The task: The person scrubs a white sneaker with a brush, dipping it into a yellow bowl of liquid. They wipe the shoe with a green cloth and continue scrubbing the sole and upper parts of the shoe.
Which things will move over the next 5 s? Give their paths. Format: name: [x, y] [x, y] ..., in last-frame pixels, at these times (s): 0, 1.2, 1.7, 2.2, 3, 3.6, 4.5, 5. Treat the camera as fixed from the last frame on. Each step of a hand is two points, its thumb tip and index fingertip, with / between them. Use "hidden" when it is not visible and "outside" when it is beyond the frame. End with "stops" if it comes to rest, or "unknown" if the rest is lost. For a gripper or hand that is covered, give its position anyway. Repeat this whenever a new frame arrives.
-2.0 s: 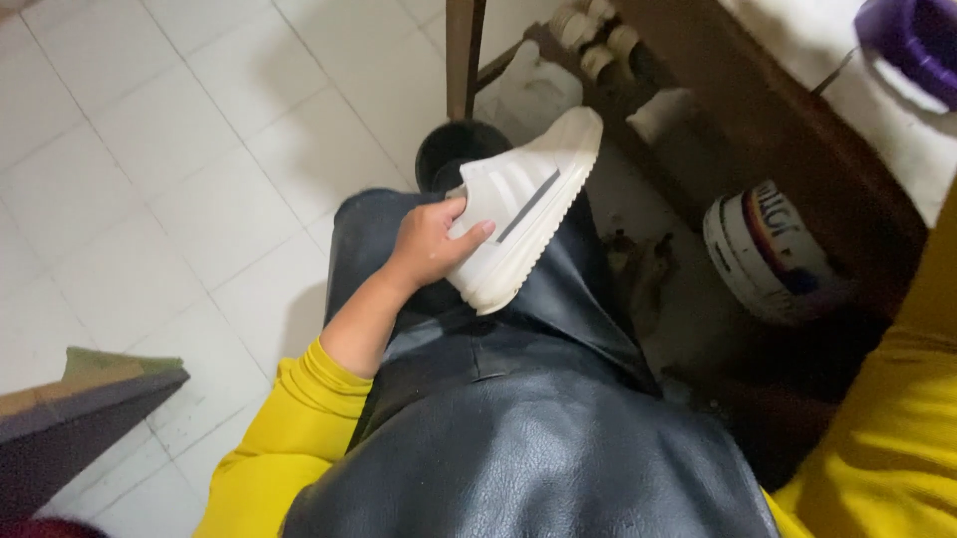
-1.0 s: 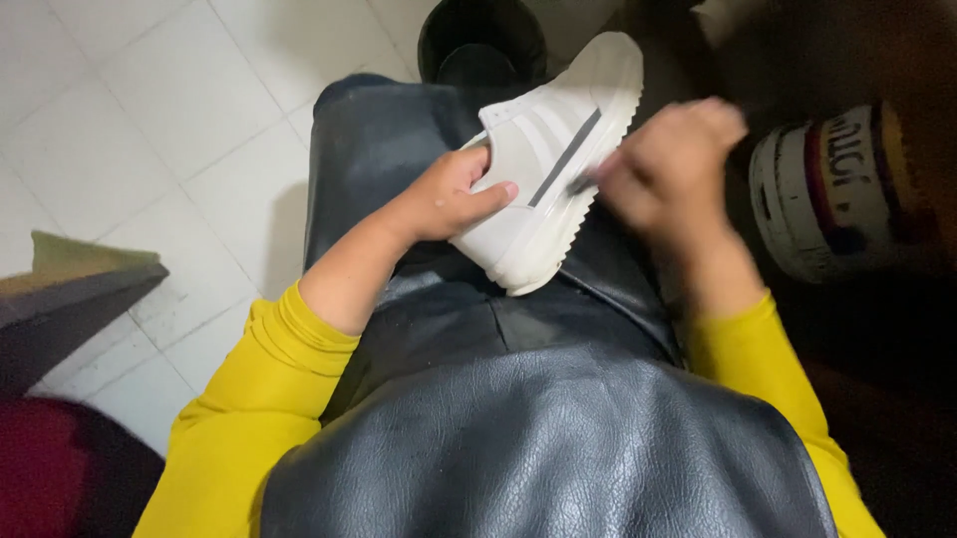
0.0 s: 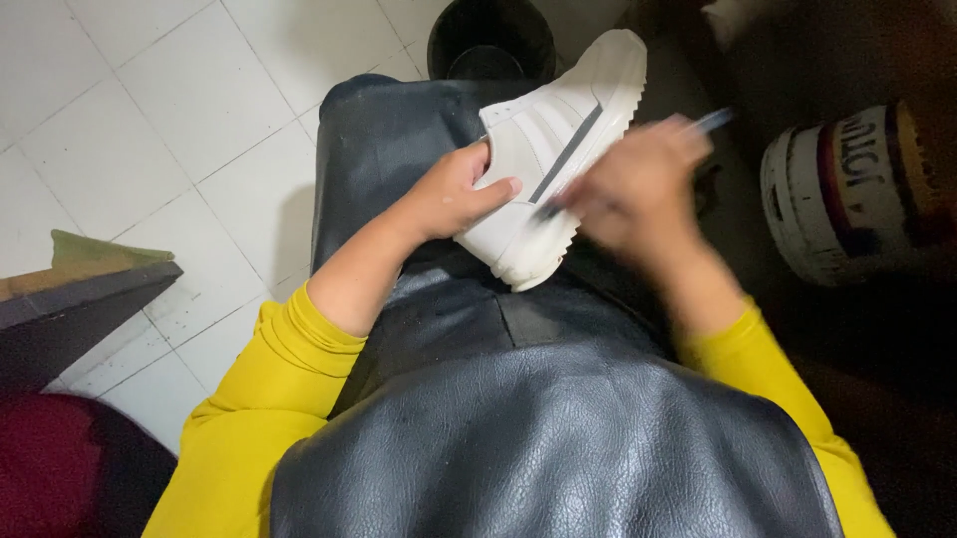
small black scrubbing brush: [631, 164] [624, 228] [666, 179] [672, 147] [641, 172] [671, 144] [671, 133] [601, 198]
left hand: [513, 181]/[518, 166] [521, 183]/[516, 176] [517, 181]/[517, 179] [511, 185]/[511, 188] stops
right hand: [577, 182]/[598, 193] [559, 240]/[586, 248] [578, 212]/[604, 219] [606, 174]/[621, 184] [580, 192]/[598, 197] [595, 179]/[608, 180] [605, 157]/[614, 167] [554, 215]/[575, 222]

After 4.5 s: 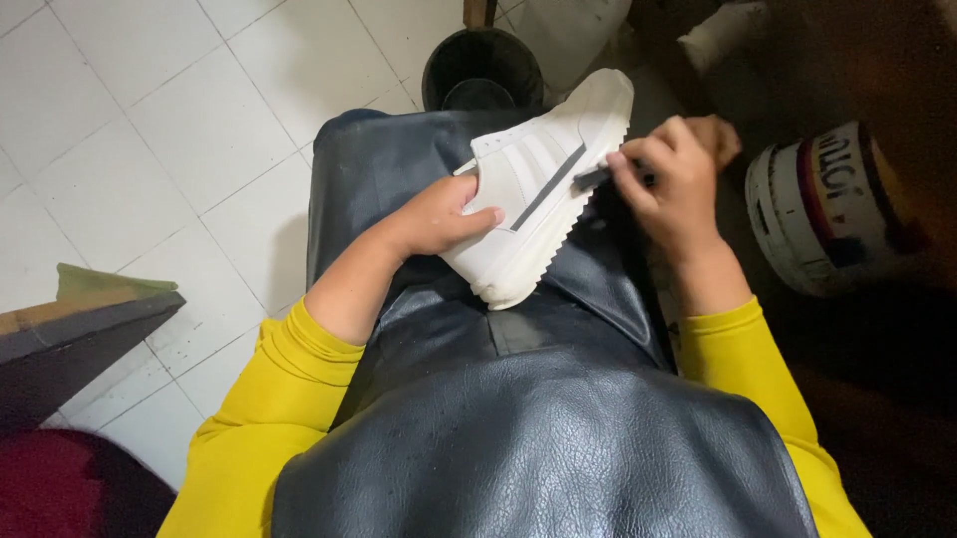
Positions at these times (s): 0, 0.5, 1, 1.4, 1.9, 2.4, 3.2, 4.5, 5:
white sneaker: [538, 188] [543, 193] [518, 211] [515, 220] [512, 217] [513, 216] stops
small black scrubbing brush: [652, 157] [590, 219] [651, 197] [629, 199] [626, 199] [689, 142] [653, 167] [672, 137] [708, 109]
left hand: [502, 206]/[500, 207] [504, 207]/[501, 208] [476, 218]/[451, 215] [473, 230]/[461, 230] [471, 232]/[461, 233] [468, 231]/[464, 233] [466, 228]/[456, 229] [484, 194]/[461, 198] [486, 195]/[459, 210]
right hand: [592, 181]/[601, 189] [546, 236]/[567, 242] [569, 212]/[589, 217] [581, 207]/[598, 217] [584, 194]/[592, 200] [626, 157]/[631, 169] [592, 180]/[604, 186] [621, 133]/[640, 146] [638, 117]/[660, 139]

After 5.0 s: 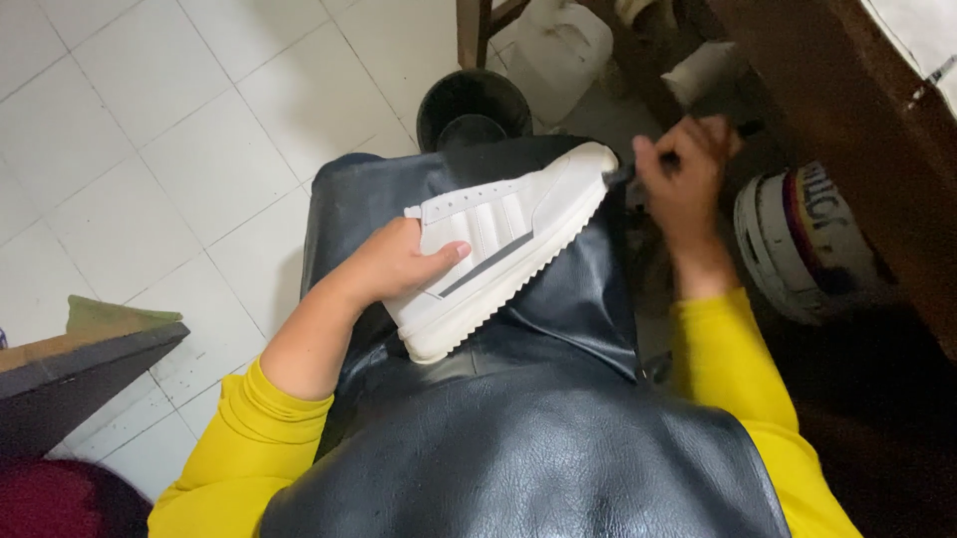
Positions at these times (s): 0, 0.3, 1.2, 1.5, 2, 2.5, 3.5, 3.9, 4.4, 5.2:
white sneaker: [492, 251] [491, 254] [485, 248] [486, 251] [463, 252] [464, 257] [480, 245] [486, 238] [477, 235] [465, 233]
small black scrubbing brush: [679, 152] [660, 164] [631, 193] [642, 174] [660, 150] [647, 146] [585, 211] [603, 188] [562, 208] [520, 251]
left hand: [468, 239]/[445, 251] [466, 240]/[442, 253] [458, 240]/[441, 242] [458, 241]/[441, 244] [438, 246]/[403, 257] [431, 257]/[393, 273] [466, 224]/[443, 247] [475, 215]/[463, 239] [463, 209]/[457, 233] [448, 223]/[448, 223]
right hand: [613, 160]/[636, 181] [610, 158]/[635, 188] [573, 194]/[599, 219] [609, 146]/[627, 170] [618, 144]/[634, 168] [613, 144]/[632, 163] [548, 202]/[570, 222] [553, 190]/[570, 211] [509, 217]/[534, 235] [479, 252]/[504, 265]

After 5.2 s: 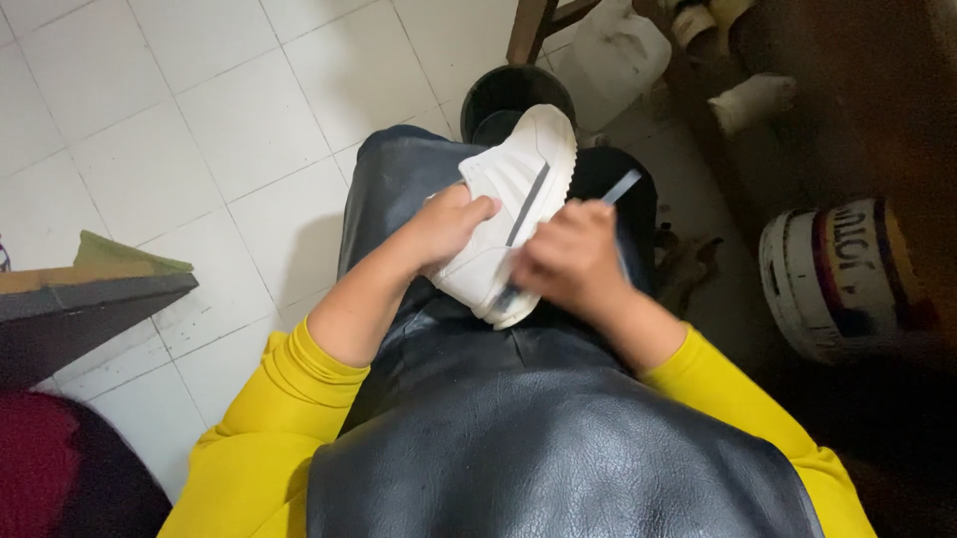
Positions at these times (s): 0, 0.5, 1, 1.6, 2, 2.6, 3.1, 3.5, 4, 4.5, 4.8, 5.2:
white sneaker: [511, 215] [511, 218] [508, 220] [512, 215] [520, 214] [528, 207] [549, 150] [553, 135] [546, 144] [534, 145] [541, 210] [532, 224]
small black scrubbing brush: [568, 239] [575, 244] [605, 233] [572, 262] [594, 227] [627, 188] [761, 117] outside outside outside hidden hidden
green cloth: hidden hidden hidden hidden hidden hidden hidden outside outside outside [701, 107] [616, 183]
left hand: [500, 201]/[494, 204] [500, 202]/[494, 206] [490, 207]/[489, 219] [493, 204]/[490, 221] [504, 203]/[498, 225] [502, 206]/[508, 222] [514, 158]/[524, 170] [513, 148]/[533, 131] [510, 158]/[475, 185] [491, 164]/[497, 138] [520, 197]/[515, 202] [514, 202]/[508, 219]
right hand: [527, 234]/[549, 250] [532, 239]/[555, 256] [550, 236]/[576, 254] [533, 252]/[560, 272] [555, 224]/[580, 244] [561, 204]/[583, 218] [639, 96]/[678, 127] outside outside outside [715, 111]/[753, 66] [619, 195]/[611, 189]

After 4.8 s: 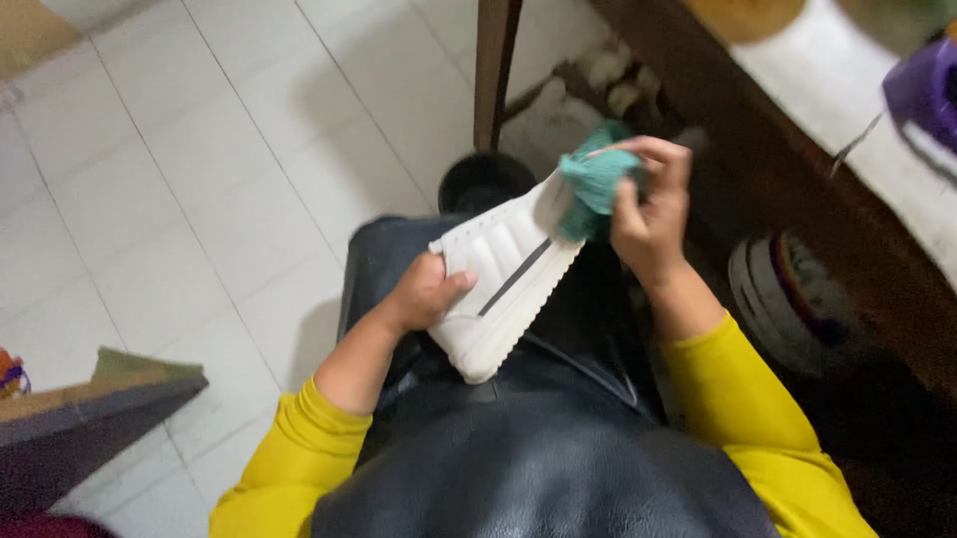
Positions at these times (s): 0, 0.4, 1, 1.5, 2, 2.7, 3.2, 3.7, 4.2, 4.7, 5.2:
white sneaker: [501, 275] [502, 287] [490, 272] [493, 265] [507, 283] [501, 283] [492, 271] [501, 281] [502, 279] [524, 274] [514, 295]
green cloth: [598, 182] [563, 243] [525, 276] [519, 289] [577, 229] [627, 230] [546, 266] [548, 262] [568, 250] [616, 189] [595, 225]
left hand: [480, 266]/[480, 271] [483, 270]/[481, 285] [487, 267]/[482, 286] [488, 265]/[479, 283] [493, 271]/[481, 290] [469, 280]/[464, 275] [486, 260]/[474, 285] [495, 261]/[486, 278] [491, 265]/[491, 278] [461, 301]/[463, 290] [501, 343]/[497, 199]
right hand: [615, 182]/[632, 148] [569, 253]/[560, 249] [522, 335]/[515, 316] [508, 359]/[486, 338] [585, 245]/[570, 232] [653, 218]/[635, 200] [519, 355]/[505, 330] [543, 354]/[517, 328] [569, 315]/[550, 283] [633, 191]/[621, 176] [608, 212]/[600, 198]

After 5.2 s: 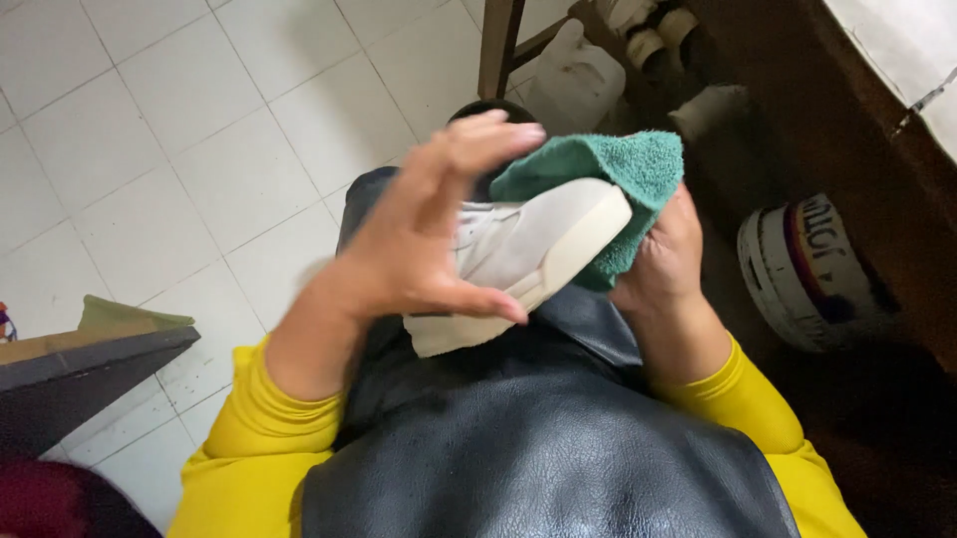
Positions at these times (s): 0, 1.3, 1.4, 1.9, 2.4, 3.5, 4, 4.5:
white sneaker: [523, 257] [478, 252] [479, 252] [487, 251] stops
green cloth: [616, 182] outside outside stops
left hand: [512, 312]/[516, 143] [512, 264]/[541, 138] [515, 260]/[540, 145] [526, 254]/[551, 149] [526, 266]/[551, 154] stops
right hand: [637, 166]/[628, 150] outside outside outside outside outside outside outside

